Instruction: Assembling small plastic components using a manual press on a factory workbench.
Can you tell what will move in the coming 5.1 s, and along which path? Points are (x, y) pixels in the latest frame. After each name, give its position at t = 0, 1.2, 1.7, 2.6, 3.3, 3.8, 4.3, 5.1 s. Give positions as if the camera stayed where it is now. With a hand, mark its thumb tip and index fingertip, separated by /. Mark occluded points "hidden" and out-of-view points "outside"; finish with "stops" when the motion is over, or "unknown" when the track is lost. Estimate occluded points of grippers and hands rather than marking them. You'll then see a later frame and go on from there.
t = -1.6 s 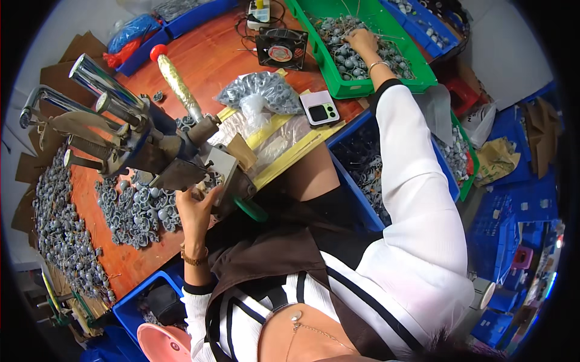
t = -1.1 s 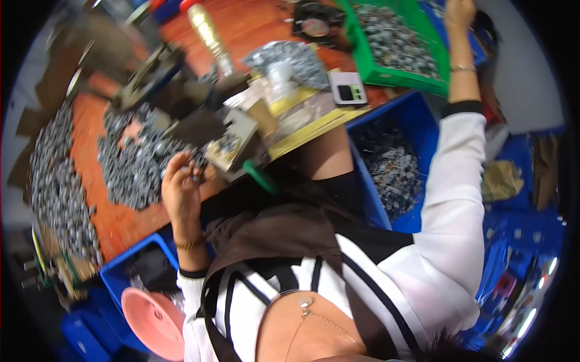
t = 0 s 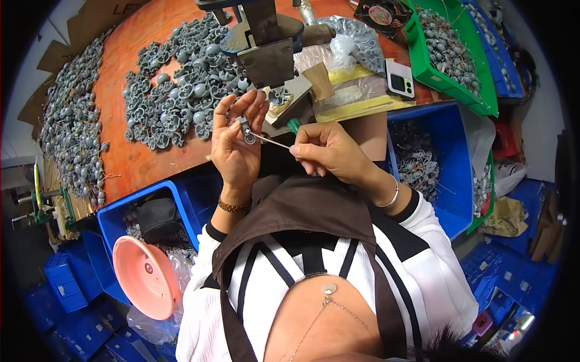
gold-wrapped press lever with red knob: (306, 11) (306, 11) (306, 11) (306, 11) (306, 11) (322, 0) (388, 12) (306, 11)
grey plastic ball with wire stem: (279, 145) (311, 161) (310, 170) (252, 125) (274, 106) (285, 106) (275, 105) (432, 137)
grey plastic half shell: (246, 131) (296, 124) (297, 122) (298, 120) (272, 100) (284, 95) (277, 98) (446, 134)
grey plastic half shell: (280, 97) (280, 97) (280, 97) (280, 97) (280, 97) (280, 97) (280, 97) (449, 135)
left hand: (239, 123)/(235, 94) (274, 142)/(281, 128) (227, 142)/(227, 124) (202, 128)/(167, 118) (270, 109)/(264, 99) (279, 106)/(274, 96) (271, 112)/(269, 100) (180, 54)/(179, 49)
right hand: (293, 148)/(303, 159) (309, 122)/(300, 124) (302, 128)/(290, 119) (287, 133)/(286, 120) (283, 115)/(293, 112) outside (362, 89)/(368, 73) (442, 156)/(446, 158)

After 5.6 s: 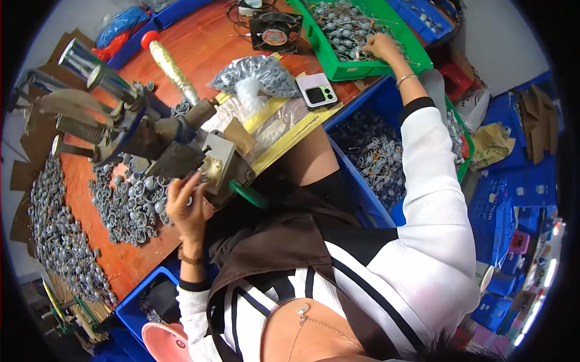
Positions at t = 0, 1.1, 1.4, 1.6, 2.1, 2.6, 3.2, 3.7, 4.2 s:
grey plastic ball with wire stem: (364, 49) (400, 45) (363, 79) (306, 160) (222, 196) (221, 192) (226, 198) (225, 196) (221, 190)
grey plastic half shell: hidden (129, 114) (126, 144) (127, 161) (190, 192) (194, 189) (202, 194) stops
left hand: (200, 183)/(197, 174) (132, 122)/(129, 120) (127, 147)/(127, 138) (127, 166)/(124, 155) (196, 198)/(181, 181) (199, 198)/(186, 187) (208, 201)/(197, 190) (209, 203)/(195, 188) (204, 197)/(192, 183)
right hand: (370, 42)/(374, 41) (447, 22)/(436, 9) (372, 71)/(362, 63) (314, 136)/(314, 138) (240, 198)/(254, 203) (242, 197)/(258, 200) (248, 203)/(261, 204) (244, 199)/(252, 209) (238, 190)/(228, 191)

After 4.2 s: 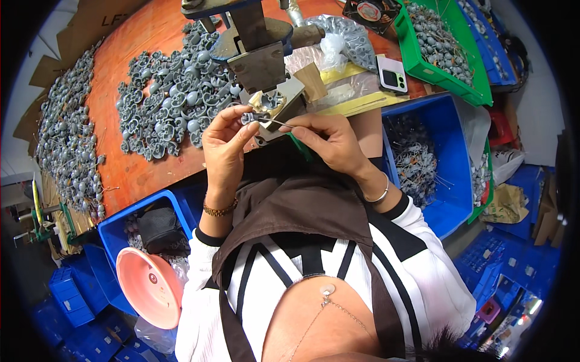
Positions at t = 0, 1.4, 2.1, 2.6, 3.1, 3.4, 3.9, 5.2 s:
gold-wrapped press lever with red knob: (295, 11) (295, 11) (362, 144) outside stops
grey plastic half shell: (272, 100) (272, 100) (272, 100) (273, 105) (442, 146) hidden hidden hidden
grey plastic ball with wire stem: (278, 123) (270, 109) (274, 109) (283, 109) (438, 152) hidden hidden hidden
grey plastic half shell: (255, 117) (266, 104) (270, 103) (273, 102) (438, 144) hidden hidden hidden
grey plastic half shell: hidden hidden hidden hidden (170, 74) (175, 76) (254, 105) (273, 101)
grey plastic ball with wire stem: hidden hidden hidden hidden hidden (463, 74) (487, 41) (461, 88)
left hand: (256, 125)/(248, 107) (266, 110)/(259, 105) (267, 111)/(265, 101) (192, 78)/(182, 71) (176, 75)/(172, 65) (176, 80)/(174, 73) (244, 123)/(246, 105) (180, 61)/(189, 52)
right hand: (297, 129)/(286, 127) (281, 113)/(286, 112) (324, 112)/(341, 99) (289, 114)/(297, 108) (450, 149)/(452, 152) (471, 78)/(473, 81) (494, 30)/(491, 30) (504, 50)/(492, 38)

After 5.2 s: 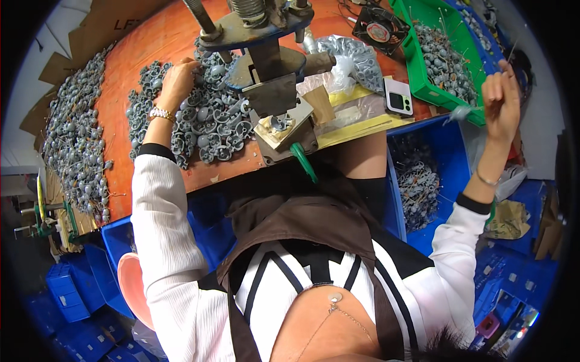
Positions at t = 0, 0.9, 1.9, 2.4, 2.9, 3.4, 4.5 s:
gold-wrapped press lever with red knob: (309, 40) (309, 40) (309, 40) (309, 40) (324, 28) (329, 10) (329, 10)
grey plastic ball with wire stem: (465, 112) (279, 141) (274, 144) (280, 128) (288, 128) (284, 129) hidden
grey plastic half shell: (197, 63) (257, 130) (287, 140) (277, 121) (281, 120) (278, 122) hidden
left hand: (192, 73)/(201, 65) (254, 137)/(254, 120) (265, 142)/(254, 127) (276, 130)/(270, 121) (276, 132)/(272, 122) (244, 124)/(240, 111) (221, 110)/(215, 101)
right hand: (509, 74)/(498, 62) (292, 148)/(305, 154) (298, 129)/(299, 127) (286, 134)/(296, 132) outside (338, 84)/(349, 75) (475, 75)/(479, 77)

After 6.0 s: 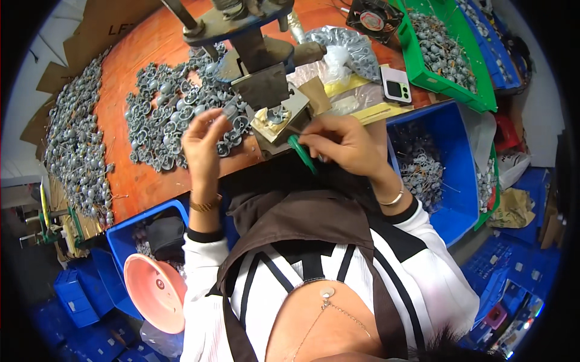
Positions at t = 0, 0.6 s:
grey plastic ball with wire stem: (295, 131) (282, 128)
grey plastic half shell: (228, 112) (265, 135)
left hand: (222, 116)/(221, 108) (272, 141)/(268, 124)
right hand: (311, 142)/(309, 142) (284, 138)/(290, 140)

